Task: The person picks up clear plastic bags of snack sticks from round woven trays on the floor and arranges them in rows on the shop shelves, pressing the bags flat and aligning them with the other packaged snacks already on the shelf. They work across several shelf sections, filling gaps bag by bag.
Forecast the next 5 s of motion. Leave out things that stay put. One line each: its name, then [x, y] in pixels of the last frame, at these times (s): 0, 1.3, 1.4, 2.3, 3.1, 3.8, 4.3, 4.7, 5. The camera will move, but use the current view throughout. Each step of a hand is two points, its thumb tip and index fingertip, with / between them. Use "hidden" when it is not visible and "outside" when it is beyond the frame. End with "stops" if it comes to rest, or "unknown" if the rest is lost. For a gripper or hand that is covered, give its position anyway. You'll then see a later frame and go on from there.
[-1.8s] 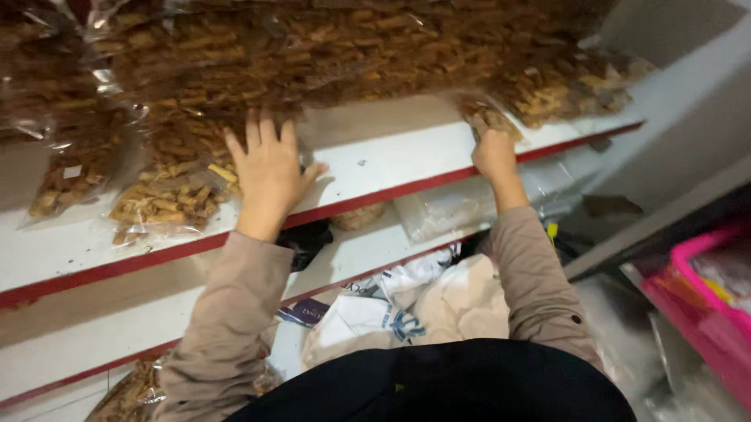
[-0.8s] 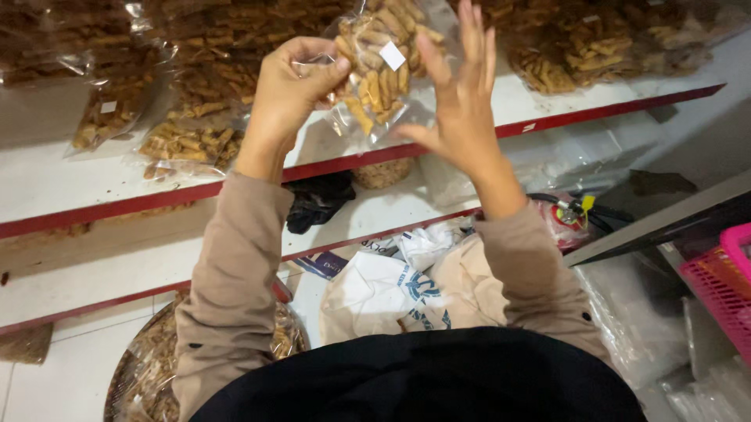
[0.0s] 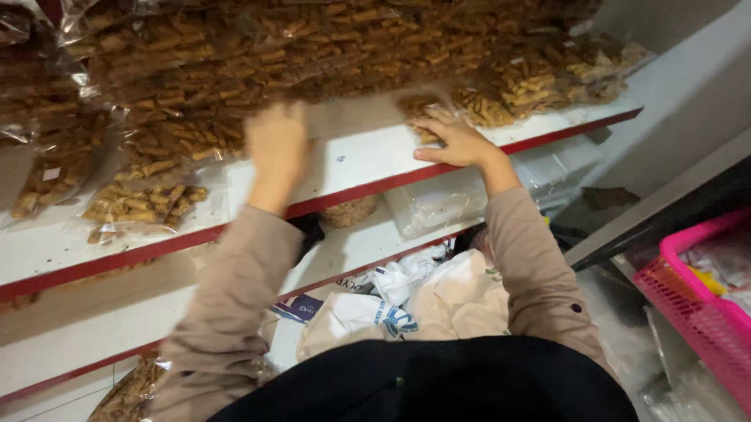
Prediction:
clear bag of snack sticks: [261, 121] [373, 139] [381, 134] [407, 122] stops
clear bag of snack sticks: [164, 138] [164, 138] [164, 138] [159, 145] [356, 135] stops
clear bag of snack sticks: [141, 197] [141, 197] [141, 197] [141, 197] [141, 197] [120, 182] [276, 162] [300, 143] [304, 149]
left hand: [311, 143]/[299, 111] [346, 130]/[344, 128] [340, 134]/[323, 118] [191, 154]/[190, 148] [266, 148]/[245, 126] [137, 179]/[149, 151] [271, 174]/[251, 155] [302, 162]/[275, 126] [205, 243]/[167, 172]
right hand: [421, 153]/[414, 123] [401, 139]/[416, 130] [405, 138]/[421, 127] [304, 190]/[300, 152] [388, 147]/[365, 126] [318, 187]/[321, 142] [300, 162]/[310, 118] [302, 167]/[307, 139] [284, 189]/[284, 155]

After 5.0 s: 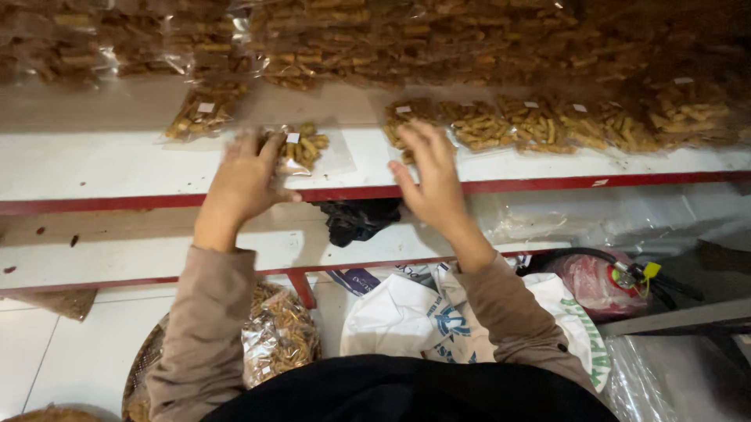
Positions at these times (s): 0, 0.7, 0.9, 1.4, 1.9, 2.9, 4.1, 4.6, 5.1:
clear bag of snack sticks: [285, 150] [342, 143] [350, 145] [365, 126] [358, 129] stops
clear bag of snack sticks: [204, 111] [204, 111] [204, 111] [204, 111] [249, 120] [294, 123] stops
clear bag of snack sticks: hidden hidden hidden hidden hidden hidden [297, 396] [285, 372] [288, 375]
clear bag of snack sticks: hidden hidden hidden hidden hidden hidden [249, 413] [241, 396] [245, 399]
left hand: [306, 200]/[292, 126] [320, 160]/[337, 152] [338, 163]/[343, 153] [266, 127]/[211, 98] [240, 142]/[244, 121] [210, 299]/[194, 291] [263, 391]/[272, 393] [258, 369]/[273, 373] [261, 376]/[277, 370]
right hand: [393, 167]/[401, 134] [369, 175]/[365, 159] [369, 180]/[377, 153] [382, 158]/[369, 118] [374, 154]/[361, 112] [371, 285]/[369, 261] [302, 370]/[316, 358] [287, 350]/[303, 342] [296, 355]/[292, 352]

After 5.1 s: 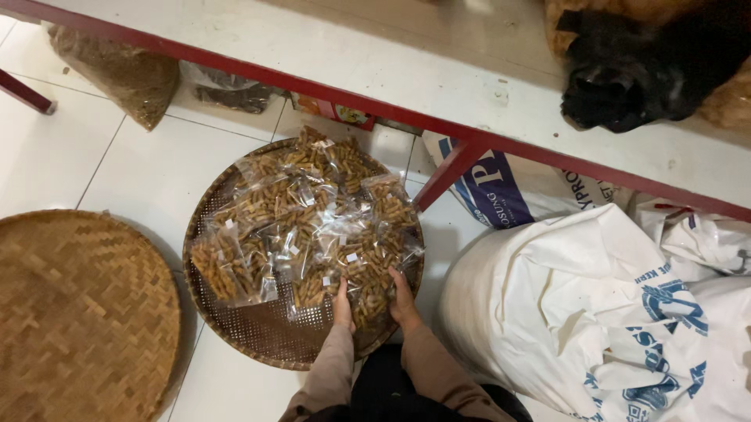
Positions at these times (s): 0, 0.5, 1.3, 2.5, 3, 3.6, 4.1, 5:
clear bag of snack sticks: [371, 279] [371, 299] [501, 51] [481, 97] outside outside outside outside
clear bag of snack sticks: [317, 287] [309, 320] [396, 56] [340, 73] [333, 68] [351, 155] outside outside
left hand: [341, 268]/[357, 269] [338, 301]/[346, 294] [443, 29]/[462, 35] [446, 108]/[447, 115] [320, 55]/[312, 78] [307, 135]/[285, 130] [690, 144]/[686, 129] [681, 154]/[672, 143]
right hand: [390, 261]/[381, 255] [392, 288]/[380, 278] [553, 22]/[547, 3] [479, 166]/[481, 109] outside outside outside outside

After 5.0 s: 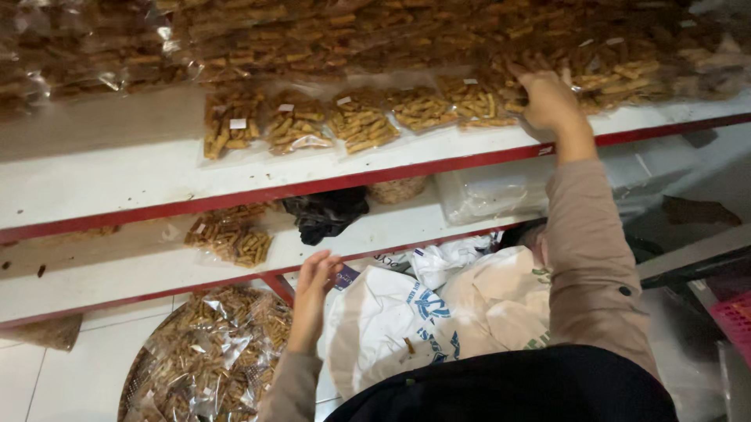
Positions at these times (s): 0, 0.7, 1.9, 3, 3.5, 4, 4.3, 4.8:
clear bag of snack sticks: [214, 230] [214, 230] [338, 268] [474, 88] stops
clear bag of snack sticks: [244, 245] [244, 245] [244, 245] [249, 259] [355, 277] [441, 97] [441, 99] [420, 104]
clear bag of snack sticks: hidden hidden [240, 219] [240, 219] [240, 219] [236, 221] [243, 219] [299, 270]
left hand: [323, 260]/[329, 250] [239, 324]/[216, 328] [335, 275]/[331, 261] [250, 240]/[233, 249] [331, 236]/[338, 231] [247, 203]/[191, 222] [260, 200]/[218, 198] [283, 269]/[274, 263]
right hand: [529, 106]/[514, 59] [407, 197]/[404, 180] [363, 288]/[344, 274] [434, 264]/[434, 252] [368, 283]/[352, 273] [450, 104]/[428, 73] [451, 111]/[426, 72] [337, 322]/[309, 297]

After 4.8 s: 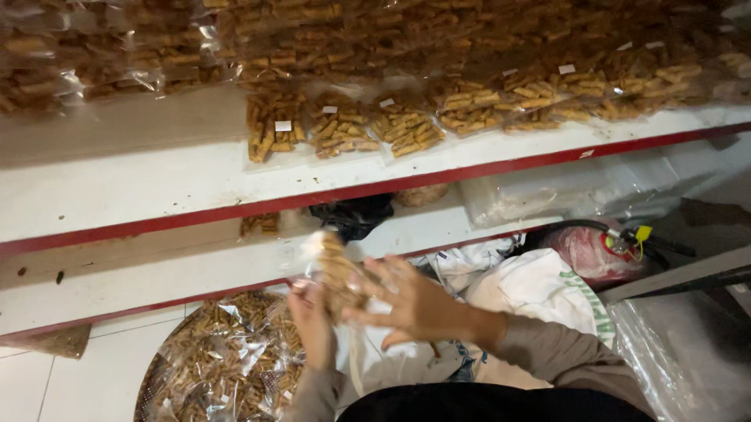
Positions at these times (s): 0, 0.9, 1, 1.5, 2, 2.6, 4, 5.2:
clear bag of snack sticks: [338, 275] [415, 108] [415, 108] [415, 108] [415, 108] hidden hidden hidden
clear bag of snack sticks: [259, 224] [255, 224] [252, 226] [264, 232] [249, 284] [220, 120] [358, 113] [358, 113]
clear bag of snack sticks: hidden hidden hidden [303, 213] [287, 234] [361, 104] [419, 100] hidden
left hand: [315, 273]/[304, 268] [258, 214]/[215, 218] [274, 214]/[222, 216] [273, 234]/[277, 238] [240, 296]/[240, 293] [187, 118]/[184, 106] [460, 138]/[465, 88] [412, 306]/[398, 276]
right hand: [381, 328]/[354, 303] [378, 195]/[358, 177] [323, 237]/[313, 221] [285, 211]/[280, 195] [298, 247]/[291, 235] [362, 142]/[344, 120] [496, 63]/[511, 71] [423, 286]/[440, 259]

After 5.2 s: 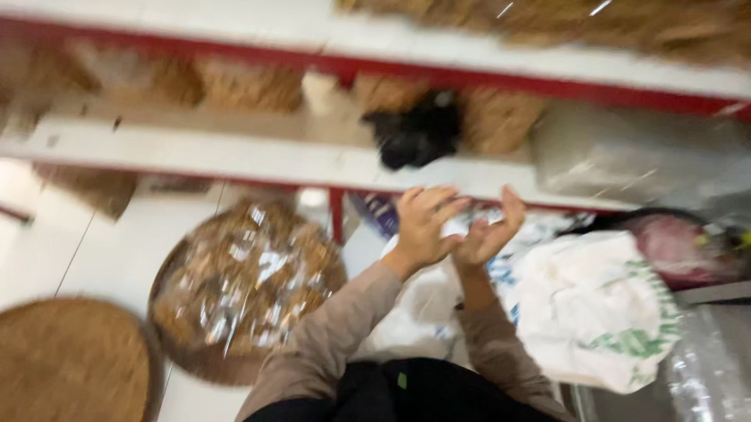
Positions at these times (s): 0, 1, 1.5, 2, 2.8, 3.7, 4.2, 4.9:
round woven tray holding snack bags: [249, 291] [244, 302] [245, 314] [258, 336] [479, 349] [485, 318] stops
clear bag of snack sticks: hidden hidden hidden hidden hidden [399, 291] [419, 273] [504, 244]
clear bag of snack sticks: hidden hidden hidden hidden hidden [484, 319] [521, 311] hidden
left hand: [463, 238]/[458, 200] [176, 341]/[176, 362] [168, 364]/[174, 372] [145, 378]/[156, 381] [352, 308]/[356, 312] [401, 281]/[373, 257] [418, 257]/[429, 252] [497, 268]/[500, 274]
right hand: [482, 219]/[508, 196] [331, 274]/[345, 278] [345, 287]/[350, 299] [400, 343]/[400, 352] outside [476, 318]/[509, 313] [538, 324]/[523, 306] [504, 264]/[534, 236]

